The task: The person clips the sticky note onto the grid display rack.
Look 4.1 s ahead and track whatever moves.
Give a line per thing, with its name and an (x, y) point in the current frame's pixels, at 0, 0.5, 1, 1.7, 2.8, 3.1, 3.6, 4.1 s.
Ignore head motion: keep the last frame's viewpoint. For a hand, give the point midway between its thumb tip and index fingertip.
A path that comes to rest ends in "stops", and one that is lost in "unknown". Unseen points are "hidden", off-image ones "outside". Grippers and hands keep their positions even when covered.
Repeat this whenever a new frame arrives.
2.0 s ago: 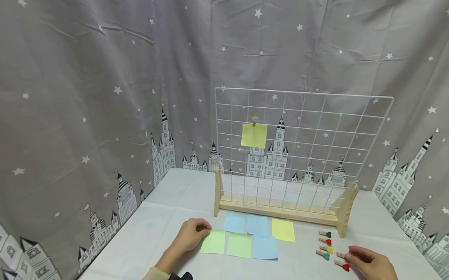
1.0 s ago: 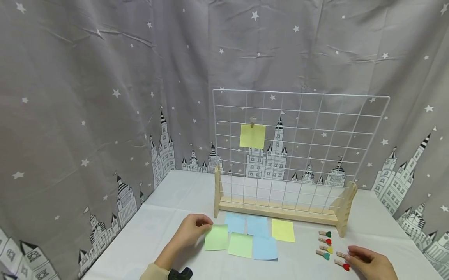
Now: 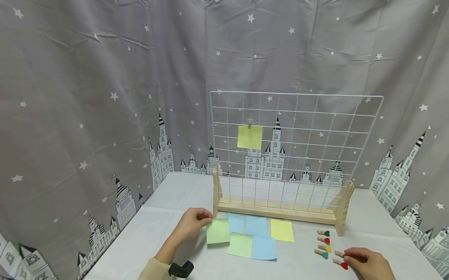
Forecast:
green sticky note: (218, 231) (221, 229) (222, 227) (223, 227) (223, 224) (225, 222) (227, 217) (228, 213)
red heart clothespin: (341, 254) (342, 255) (343, 255) (343, 250) (340, 239) (339, 235) (336, 231) (334, 226)
left hand: (204, 219) (207, 216) (208, 214) (211, 213) (209, 211) (212, 210) (213, 205) (213, 201)
right hand: (332, 254) (333, 256) (333, 255) (335, 253) (329, 237) (328, 232) (326, 226) (324, 222)

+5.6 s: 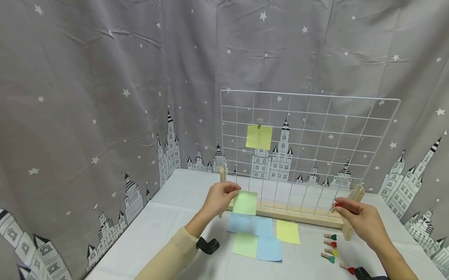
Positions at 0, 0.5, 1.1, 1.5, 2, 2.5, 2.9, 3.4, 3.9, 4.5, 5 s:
green sticky note: (245, 203) (250, 199) (253, 194) (259, 192) (263, 188) (272, 182) (278, 178) (283, 172) (290, 168) (292, 161) (292, 156)
red heart clothespin: (334, 206) (333, 203) (328, 196) (324, 190) (320, 185) (314, 178) (310, 173) (305, 165) (302, 157) (300, 149) (300, 144)
left hand: (231, 189) (236, 186) (240, 182) (244, 180) (247, 176) (255, 171) (259, 166) (265, 160) (270, 155) (272, 149) (273, 143)
right hand: (325, 203) (322, 197) (319, 192) (315, 187) (313, 181) (306, 176) (301, 171) (298, 163) (294, 155) (293, 145) (293, 141)

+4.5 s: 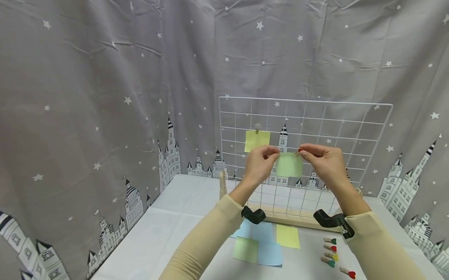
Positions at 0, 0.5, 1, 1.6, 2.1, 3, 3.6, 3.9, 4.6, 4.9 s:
green sticky note: (290, 165) (289, 160) (290, 153) (290, 148) stops
red heart clothespin: (297, 152) (297, 148) (295, 140) (295, 133) (293, 132) stops
left hand: (270, 153) (270, 147) (271, 141) (272, 135) (271, 133) (271, 133) (268, 137) (266, 140) (261, 148) (259, 150)
right hand: (291, 149) (290, 145) (288, 138) (288, 129) (284, 129) (284, 126) (289, 125) (291, 128) (295, 136) (295, 139)

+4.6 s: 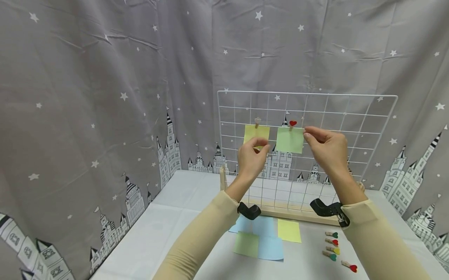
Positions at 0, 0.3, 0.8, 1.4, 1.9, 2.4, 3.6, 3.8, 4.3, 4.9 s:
left hand: (261, 144) (259, 146) (256, 149) (252, 157) (248, 163) (243, 168) (235, 182) (235, 184) (234, 189) (234, 197)
right hand: (296, 130) (296, 134) (297, 141) (300, 150) (303, 158) (305, 166) (312, 186) (313, 187) (313, 194) (314, 202)

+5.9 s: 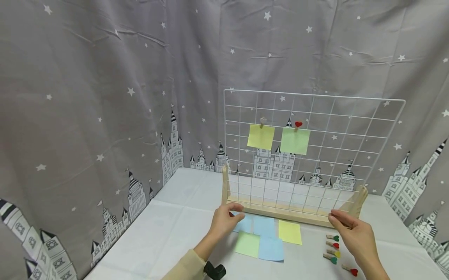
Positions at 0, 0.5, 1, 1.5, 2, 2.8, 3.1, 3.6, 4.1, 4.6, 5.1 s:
left hand: (235, 211) (235, 222) (235, 226) (235, 227) (236, 228) (235, 230) (235, 231) (235, 233) (235, 233) (234, 231) (234, 227)
right hand: (321, 212) (325, 215) (328, 220) (329, 227) (333, 235) (337, 242) (338, 246) (339, 250) (340, 253) stops

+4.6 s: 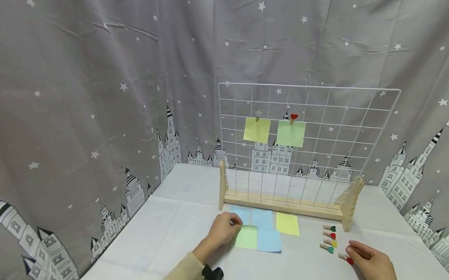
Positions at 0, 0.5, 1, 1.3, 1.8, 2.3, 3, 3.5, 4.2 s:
green sticky note: (246, 237) (245, 234) (245, 229) (247, 226) (247, 223) (249, 223) (252, 223) (254, 222) (255, 219)
red heart clothespin: (346, 258) (346, 258) (346, 258) (346, 258) (345, 258) (345, 258) (346, 258) (348, 254) (351, 244)
left hand: (232, 225) (232, 221) (233, 215) (234, 212) (235, 210) (237, 210) (241, 209) (243, 208) (245, 204)
right hand: (337, 244) (335, 245) (335, 247) (335, 250) (333, 254) (334, 259) (337, 258) (339, 255) (339, 241)

